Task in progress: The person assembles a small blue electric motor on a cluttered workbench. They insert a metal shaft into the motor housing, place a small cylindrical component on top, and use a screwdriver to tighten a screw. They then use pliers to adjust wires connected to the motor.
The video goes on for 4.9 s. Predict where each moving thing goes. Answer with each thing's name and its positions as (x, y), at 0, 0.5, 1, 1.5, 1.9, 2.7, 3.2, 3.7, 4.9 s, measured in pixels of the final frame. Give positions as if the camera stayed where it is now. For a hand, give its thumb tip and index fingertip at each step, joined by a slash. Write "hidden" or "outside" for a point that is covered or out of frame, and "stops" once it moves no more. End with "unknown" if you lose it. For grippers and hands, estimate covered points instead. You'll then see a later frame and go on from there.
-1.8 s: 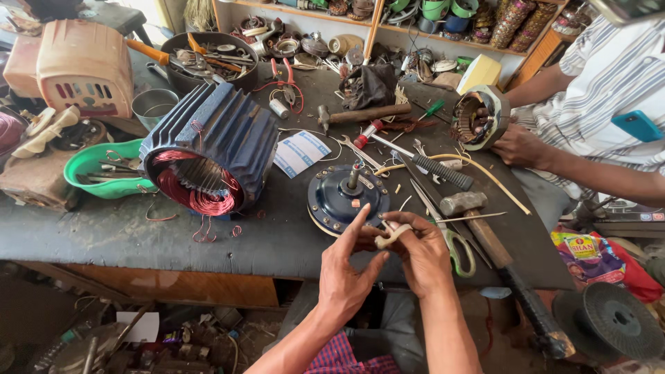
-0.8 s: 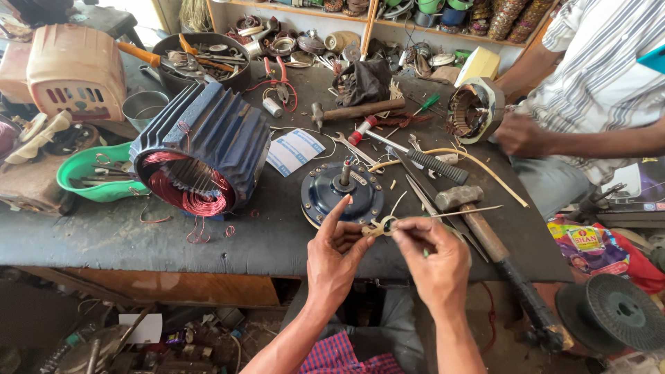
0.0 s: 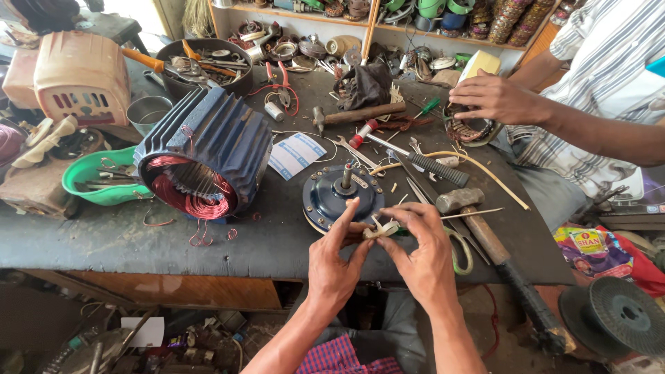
small beige plastic clamp: (381, 230) (363, 197) (356, 181) (355, 179) stops
long green-handled screwdriver: (446, 217) (446, 217) (446, 217) (446, 217) (446, 217) (455, 215) (439, 200) (497, 249) (398, 233)
left hand: (371, 243)/(355, 196) (353, 206)/(334, 162) (349, 191)/(328, 149) (348, 188)/(323, 152) (347, 184)/(322, 154) stops
right hand: (381, 241)/(387, 211) (362, 204)/(368, 188) (354, 187)/(361, 170) (352, 188)/(363, 163) (355, 186)/(360, 177) (412, 232)/(398, 202) (452, 218)/(451, 204) (490, 276)/(494, 236) (412, 262)/(413, 242)

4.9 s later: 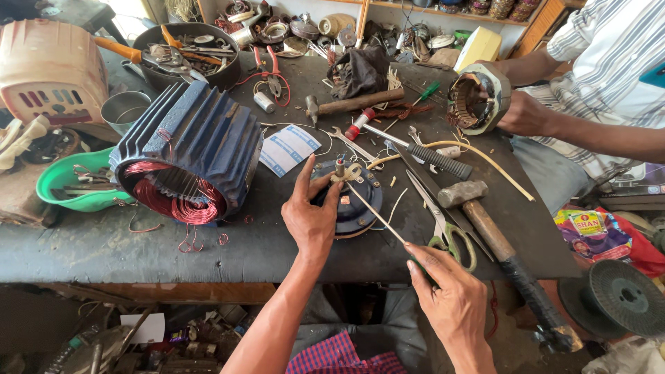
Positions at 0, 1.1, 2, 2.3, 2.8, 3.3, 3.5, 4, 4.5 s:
long green-handled screwdriver: (395, 234) (397, 231) (399, 229) (397, 227) (398, 221) stops
right hand: (410, 264)/(411, 244) (413, 263)/(413, 243) (410, 252)/(414, 229) (411, 248)/(417, 229) (414, 245)/(417, 228) (409, 250)/(415, 230) (410, 247)/(418, 230) (416, 246)/(418, 227) (409, 250)/(416, 230)

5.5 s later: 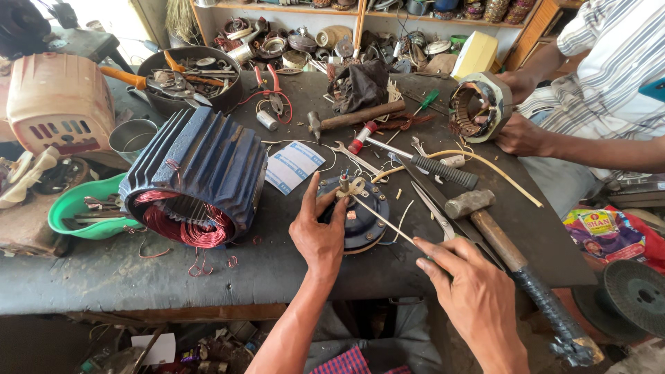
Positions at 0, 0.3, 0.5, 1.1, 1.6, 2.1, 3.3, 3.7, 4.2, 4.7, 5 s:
left hand: (346, 199)/(316, 173) (345, 199)/(316, 173) (345, 199)/(315, 172) (345, 199)/(315, 171) (356, 205)/(319, 162) (355, 203)/(321, 162) (353, 203)/(322, 159) (353, 202)/(323, 160) (355, 204)/(325, 161) stops
right hand: (420, 263)/(418, 243) (416, 269)/(419, 247) (421, 260)/(420, 242) (416, 257)/(416, 240) (422, 266)/(415, 245) (418, 270)/(412, 245) (417, 266)/(403, 235) (418, 257)/(403, 231) (417, 256)/(414, 235) (419, 260)/(412, 234) (424, 264)/(420, 239)

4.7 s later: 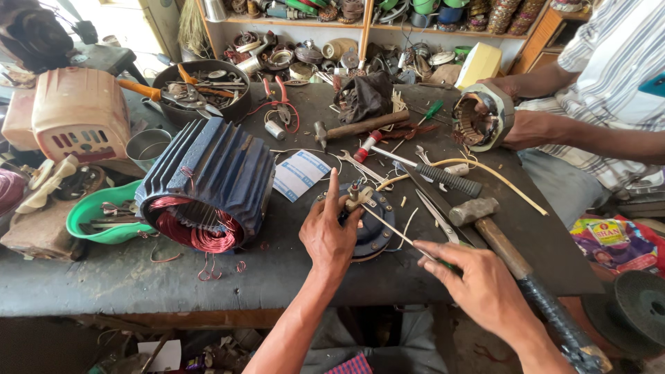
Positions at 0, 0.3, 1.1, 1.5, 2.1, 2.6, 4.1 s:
small beige plastic clamp: (361, 198) (363, 202) (358, 206) (346, 199) (348, 197) (348, 196) (360, 201)
long green-handled screwdriver: (410, 241) (415, 249) (421, 227) (421, 227) (421, 227) (421, 227) (431, 261)
left hand: (361, 213)/(333, 171) (362, 215)/(333, 174) (364, 242)/(324, 198) (363, 249)/(319, 203) (355, 216)/(337, 166) (355, 213)/(345, 162) (371, 213)/(360, 170)
right hand: (424, 268)/(417, 241) (430, 272)/(426, 247) (385, 229)/(390, 203) (359, 208)/(363, 192) (363, 199)/(363, 187) (364, 200)/(365, 188) (460, 290)/(464, 270)

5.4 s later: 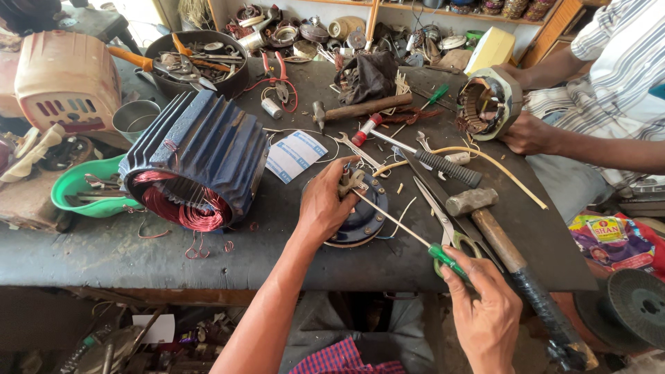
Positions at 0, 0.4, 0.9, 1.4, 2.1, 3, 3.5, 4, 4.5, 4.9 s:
long green-handled screwdriver: (419, 238) (419, 235) (422, 233) (418, 235) (413, 237) stops
left hand: (363, 191)/(357, 158) (363, 191)/(357, 155) (362, 191)/(356, 154) (364, 189)/(357, 152) (354, 198)/(356, 148) (345, 205)/(357, 151) stops
right hand: (444, 269)/(449, 248) (445, 266)/(448, 244) (440, 258)/(446, 232) (437, 252)/(443, 234) (430, 249)/(439, 250) (425, 257)/(443, 244) (435, 248)/(438, 247) (429, 256)/(445, 243) (434, 250)/(438, 249) (432, 254)/(443, 243)

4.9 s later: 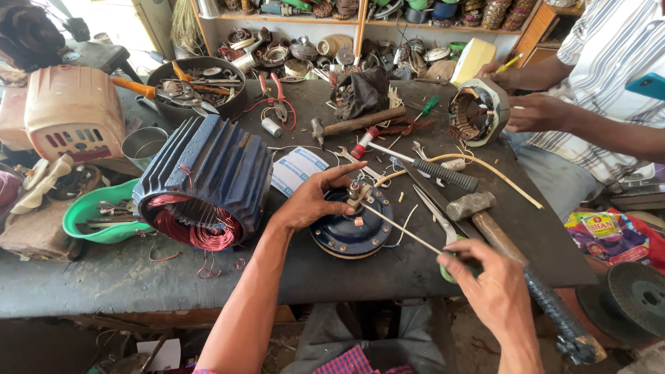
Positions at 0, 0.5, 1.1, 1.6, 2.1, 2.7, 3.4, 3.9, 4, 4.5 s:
small beige plastic clamp: (361, 195) (361, 198) (365, 200) (367, 193) (367, 199) (394, 196) (417, 207) (416, 223) stops
long green-handled screwdriver: (426, 244) (425, 247) (427, 254) (457, 225) (444, 208) stops
left hand: (353, 217)/(365, 162) (355, 222)/(367, 165) (361, 223)/(378, 168) (365, 209)/(379, 170) (365, 211)/(375, 162) (358, 191)/(359, 161) (353, 189)/(355, 170) (346, 184)/(349, 169) (349, 186)/(352, 170) (347, 184)/(352, 176)
right hand: (441, 259)/(451, 248) (438, 266)/(451, 253) (439, 272)/(451, 261) (459, 239)/(466, 225) (368, 210)/(367, 191) (392, 205)/(401, 193) (405, 210)/(414, 193) (473, 166)/(479, 154) (473, 167)/(478, 154) (367, 248)/(365, 207)

